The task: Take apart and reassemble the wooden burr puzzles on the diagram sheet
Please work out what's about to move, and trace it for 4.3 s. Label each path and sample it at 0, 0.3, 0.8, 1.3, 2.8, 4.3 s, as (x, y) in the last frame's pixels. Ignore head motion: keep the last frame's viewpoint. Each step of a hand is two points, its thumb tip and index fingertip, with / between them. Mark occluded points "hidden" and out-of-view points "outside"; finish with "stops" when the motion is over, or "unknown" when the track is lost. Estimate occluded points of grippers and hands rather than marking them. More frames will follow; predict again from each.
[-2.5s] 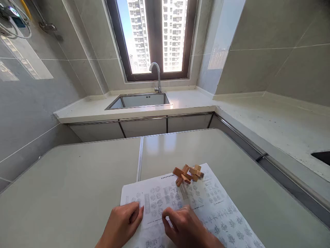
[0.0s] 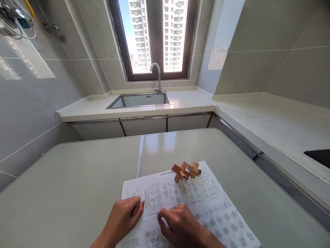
light wooden burr puzzle: (194, 170) (194, 170) (194, 170) (194, 170) (162, 197) (155, 198)
left hand: (141, 203)/(131, 215) (141, 203)/(131, 215) (141, 205)/(131, 217) (141, 205)/(131, 217) (148, 202)/(166, 202) (155, 210)/(158, 187)
right hand: (164, 219)/(162, 222) (164, 220)/(162, 226) (183, 221)/(185, 234) (204, 192)/(203, 190) (168, 205)/(177, 205) (154, 209)/(157, 221)

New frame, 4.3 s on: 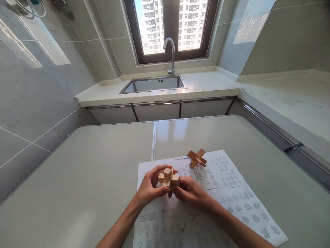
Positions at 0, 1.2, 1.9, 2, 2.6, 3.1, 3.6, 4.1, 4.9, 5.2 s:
light wooden burr puzzle: (169, 178) (169, 175) (160, 169) (160, 170) (163, 172) (166, 178) (168, 178) (170, 178) (165, 178) (172, 172)
left hand: (170, 190)/(172, 169) (173, 185)/(168, 164) (156, 167)/(163, 160) (157, 168)/(163, 160) (161, 174)/(164, 161) (171, 191)/(169, 167) (177, 193)/(169, 166) (179, 191)/(171, 166) (165, 168)/(158, 158) (168, 172)/(160, 159)
right hand: (169, 188)/(171, 199) (170, 183)/(167, 173) (171, 184)/(165, 181) (171, 185)/(164, 181) (168, 190)/(165, 183) (170, 191)/(168, 187) (170, 185)/(174, 185) (172, 183)/(175, 188) (169, 189)/(168, 177) (176, 177)/(178, 170)

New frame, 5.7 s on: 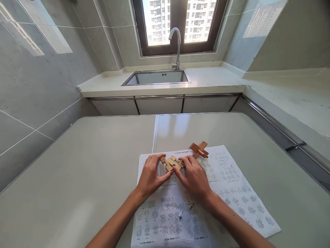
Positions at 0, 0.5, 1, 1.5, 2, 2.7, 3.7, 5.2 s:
light wooden burr puzzle: (173, 164) (174, 166) (170, 173) (164, 168) (151, 160) hidden (145, 159) (145, 159)
brown wooden cross puzzle: (199, 150) (199, 150) (199, 150) (199, 150) (199, 150) (197, 149) (169, 172) (171, 173)
left hand: (171, 170)/(167, 156) (171, 175)/(171, 160) (176, 181)/(173, 162) (170, 170)/(170, 159) (156, 159)/(155, 153) (162, 164)/(164, 159) (174, 194)/(172, 160) (175, 176)/(174, 163)
right hand: (176, 166)/(178, 160) (175, 166)/(179, 162) (175, 167)/(174, 167) (175, 169)/(172, 169) (188, 153)/(181, 161) (193, 153)/(196, 163) (180, 172)/(185, 191) (176, 163)/(176, 171)

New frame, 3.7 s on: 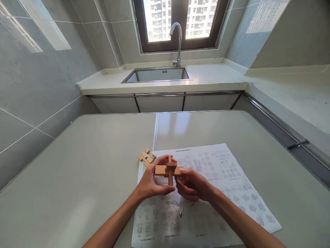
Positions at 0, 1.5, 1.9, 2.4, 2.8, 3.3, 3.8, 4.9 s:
brown wooden cross puzzle: (170, 169) (171, 170) (171, 168) (172, 164) (169, 167) (169, 168) (172, 194) hidden
left hand: (175, 192)/(173, 158) (175, 174)/(175, 161) (170, 169)/(174, 168) (175, 176)/(170, 159) (176, 182)/(169, 154) (176, 183)/(167, 154) (178, 217)/(167, 170) (168, 245)/(160, 192)
right hand: (180, 170)/(185, 188) (176, 161)/(177, 169) (176, 161)/(179, 170) (180, 159)/(182, 165) (177, 167)/(175, 167) (176, 168)/(176, 169) (187, 202)/(180, 191) (175, 238)/(169, 237)

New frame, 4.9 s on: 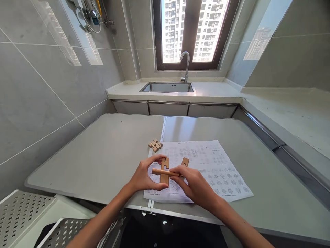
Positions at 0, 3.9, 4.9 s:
brown notched wooden plank: (164, 171) (174, 170) (174, 170)
brown wooden plank with closed slot: (166, 172) (192, 173) (192, 173)
left hand: (167, 186)/(165, 157) (43, 216)/(44, 191) unknown
right hand: (172, 177)/(169, 177) (194, 191)/(192, 189) (194, 188)/(192, 188)

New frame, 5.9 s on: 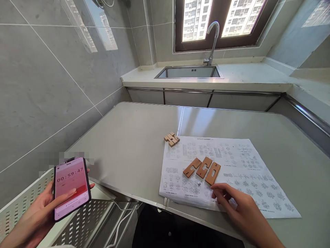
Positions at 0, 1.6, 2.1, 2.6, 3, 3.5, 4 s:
brown notched wooden plank: (192, 167) (192, 167) (192, 167) (192, 167) (192, 167) (191, 164) (192, 157)
brown wooden plank with closed slot: (212, 174) (212, 174) (212, 174) (212, 174) (211, 171) (212, 171) (211, 164)
black smartphone: (72, 187) hidden (95, 189) stops
right hand: (215, 193)/(211, 191) (217, 188)/(213, 188) (218, 183)/(214, 183) (219, 173)/(217, 167) (210, 182)/(215, 161) (211, 179)/(215, 161) (209, 175)/(216, 157)

